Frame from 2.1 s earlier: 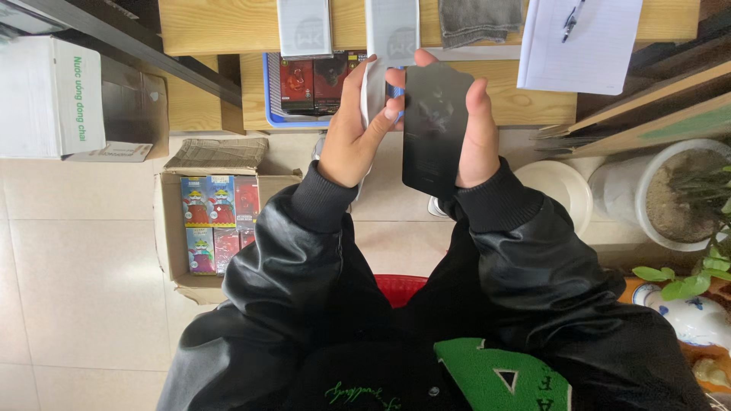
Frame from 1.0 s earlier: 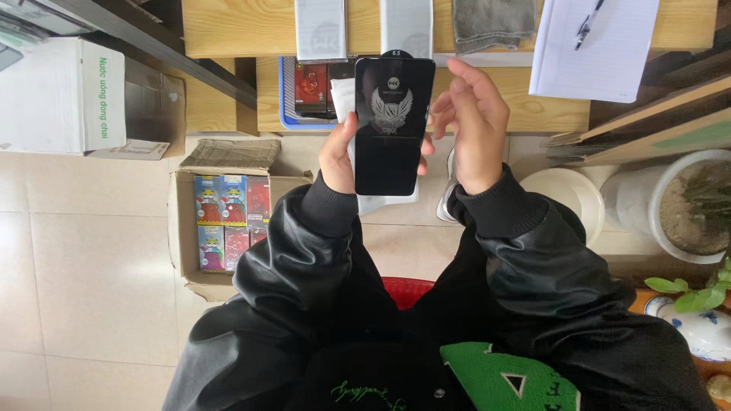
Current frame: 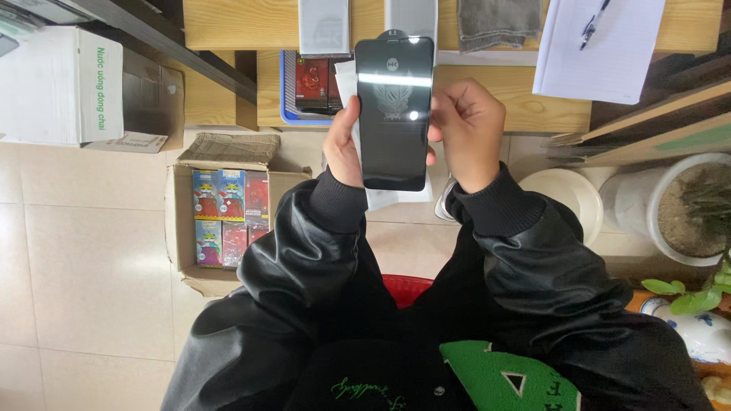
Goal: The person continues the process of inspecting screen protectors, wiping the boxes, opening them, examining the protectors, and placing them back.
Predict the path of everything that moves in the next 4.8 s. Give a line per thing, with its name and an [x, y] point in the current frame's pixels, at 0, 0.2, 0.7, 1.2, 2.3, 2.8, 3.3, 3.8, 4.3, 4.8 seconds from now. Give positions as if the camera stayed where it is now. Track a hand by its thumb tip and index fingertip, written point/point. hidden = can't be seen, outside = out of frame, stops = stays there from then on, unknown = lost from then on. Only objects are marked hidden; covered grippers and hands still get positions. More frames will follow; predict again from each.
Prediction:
black screen protector with wing logo: [394, 112] [399, 109] [460, 106] [467, 121] [507, 84] [500, 82] [499, 74] [479, 81] [492, 94] [505, 91]
white translucent sleeve: [359, 131] [365, 129] [423, 125] [418, 124] [417, 130] [419, 126] [416, 123] [418, 135] [417, 133] [417, 129]
left hand: [356, 101]/[417, 93] [364, 96]/[427, 93] [415, 124]/[432, 100] [419, 125]/[421, 125] [417, 126]/[414, 128] [420, 127]/[412, 129] [420, 126]/[418, 124] [421, 128]/[416, 126] [424, 133]/[420, 131] [424, 131]/[423, 131]
right hand: [432, 97]/[429, 115] [454, 88]/[440, 109] [467, 90]/[491, 43] [495, 101]/[519, 29] [579, 62]/[567, 29] [568, 61]/[559, 33] [542, 54]/[555, 33] [507, 67]/[546, 39] [532, 58]/[547, 67] [543, 58]/[566, 58]

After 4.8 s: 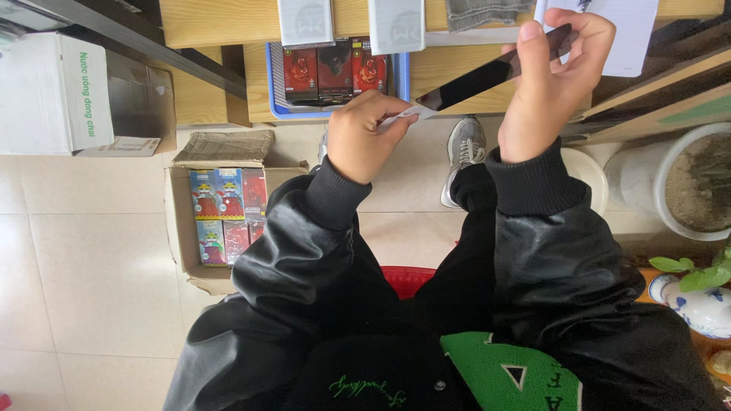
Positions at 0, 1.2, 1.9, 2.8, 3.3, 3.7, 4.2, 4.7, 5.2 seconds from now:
black screen protector with wing logo: [493, 72] [487, 82] [477, 88] [458, 161] [496, 71] [485, 71] [482, 71] [484, 76] [484, 79]
white translucent sleeve: [405, 118] [396, 120] [401, 112] [401, 133] [412, 126] [414, 125] [418, 125] [411, 129] [415, 131]
left hand: [412, 120]/[411, 119] [406, 120]/[407, 121] [404, 115]/[405, 114] [417, 132]/[404, 130] [417, 129]/[407, 133] [417, 132]/[407, 134] [417, 134]/[407, 134] [417, 130]/[404, 134] [421, 130]/[410, 135]
right hand: [532, 33]/[557, 32] [500, 63]/[544, 40] [475, 91]/[480, 40] [444, 125]/[423, 58] [578, 17]/[548, 17] [544, 18]/[532, 26] [534, 21]/[528, 25] [511, 33]/[535, 28] [500, 37]/[532, 30]

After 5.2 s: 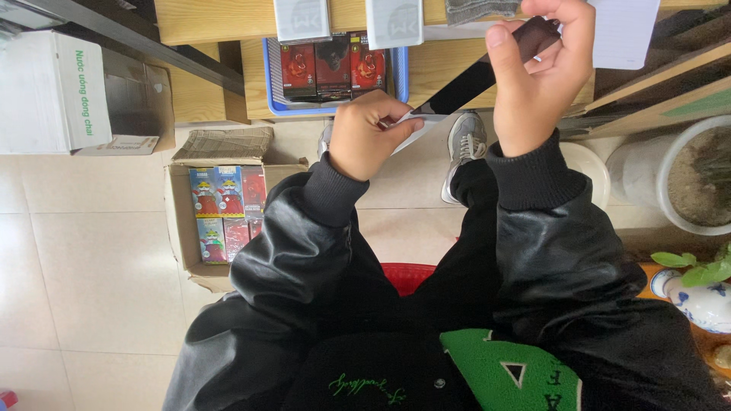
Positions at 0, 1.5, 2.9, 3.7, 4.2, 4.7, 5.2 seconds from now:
black screen protector with wing logo: [482, 73] [448, 55] [454, 60] [335, 23] [442, 49] [423, 86] hidden
white translucent sleeve: [412, 127] [430, 159] [430, 153] [372, 124] [404, 154] [405, 160] [392, 141]
left hand: [419, 125]/[407, 131] [425, 128]/[421, 129] [427, 127]/[416, 133] [353, 94]/[343, 108] [406, 125]/[399, 126] [407, 118]/[403, 126] [390, 100]/[385, 96]
right hand: [498, 30]/[531, 22] [519, 59]/outside [504, 70]/[467, 9] [415, 74]/[393, 30] [494, 66]/outside [455, 52]/[445, 26] [404, 115]/[403, 83]

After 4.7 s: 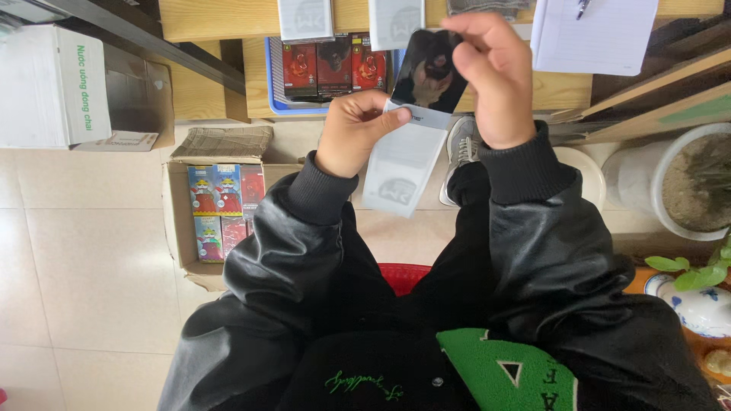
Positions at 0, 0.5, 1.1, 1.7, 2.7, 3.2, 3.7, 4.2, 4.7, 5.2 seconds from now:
white translucent sleeve: [405, 159] [390, 141] [388, 133] [344, 96] [413, 101] [412, 108] [350, 56] [362, 54] outside outside
white translucent sleeve: [395, 19] [395, 19] [395, 19] [395, 19] [395, 19] [395, 19] [395, 19] [395, 19] [395, 19] outside
left hand: [409, 117]/[404, 125] [392, 100]/[387, 95] [413, 117]/[405, 109] [324, 55]/[337, 61] [400, 96]/[382, 112] [402, 99]/[403, 112] [335, 46]/[337, 53] [309, 35]/[312, 37] outside outside
right hand: [457, 53]/[447, 28] [405, 115]/[405, 83] [416, 98]/[419, 79] [365, 163]/[369, 177] [451, 39]/[445, 72] [442, 44]/[446, 66] [375, 114]/[380, 142] [387, 106]/[394, 136] [383, 88]/[394, 110] outside/[433, 3]

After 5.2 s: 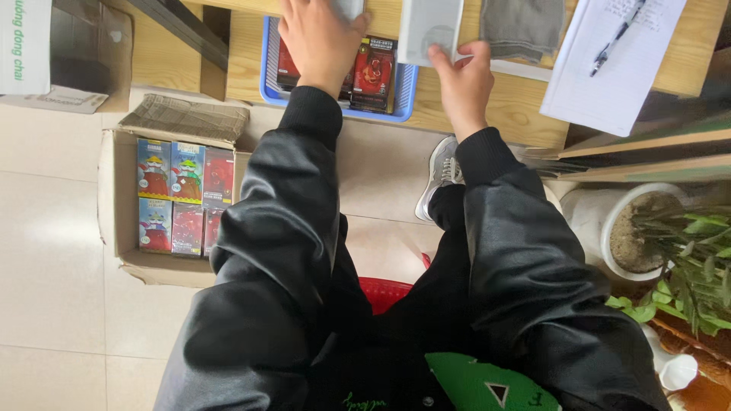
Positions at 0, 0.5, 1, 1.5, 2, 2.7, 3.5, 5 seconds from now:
white translucent sleeve: [348, 7] [376, 5] [345, 26] stops
white translucent sleeve: [431, 23] [453, 27] [426, 70] [397, 120] [409, 138] [413, 135] [499, 232] [425, 171]
black screen protector with wing logo: hidden hidden hidden hidden hidden [406, 55] [540, 119] [426, 167]
left hand: [368, 21]/outside [396, 27]/outside [383, 61]/[414, 47] [356, 101]/[400, 67] [369, 99]/[456, 102] [375, 111]/[443, 112] [471, 202]/[527, 217] [401, 135]/[448, 134]
right hand: [435, 53]/[459, 59] [469, 62]/[472, 72] [449, 117]/[455, 133] [408, 176]/[406, 194] [394, 186]/[394, 188] [444, 147]/[447, 157] [626, 71]/[554, 46] [464, 166]/[441, 109]

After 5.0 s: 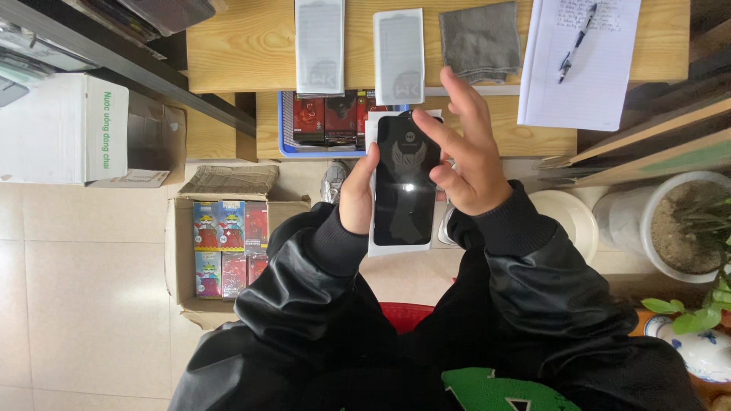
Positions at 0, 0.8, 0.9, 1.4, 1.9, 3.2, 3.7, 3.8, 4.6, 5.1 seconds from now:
white translucent sleeve: [400, 185] [340, 152] [343, 154] [389, 181] [372, 167] [375, 170] [374, 174] [383, 178] [392, 182] [386, 174]
black screen protector with wing logo: [404, 179] [346, 141] [348, 142] [398, 171] [380, 157] [384, 158] [382, 159] [391, 166] [399, 174] [393, 165]
left hand: [377, 149]/[424, 145] [303, 114]/[363, 94] [306, 116]/[369, 104] [371, 144]/[408, 135] [348, 128]/[406, 127] [350, 130]/[401, 117] [340, 120]/[388, 115] [352, 133]/[385, 128] [375, 147]/[421, 151] [358, 135]/[418, 135]
right hand: [439, 178]/[414, 122] [368, 273]/[334, 233] [370, 269]/[337, 228] [422, 190]/[391, 144] [406, 221]/[382, 162] [394, 230]/[370, 169] [381, 230]/[352, 187] [389, 215]/[363, 170] [433, 177]/[419, 116] [434, 168]/[428, 101]

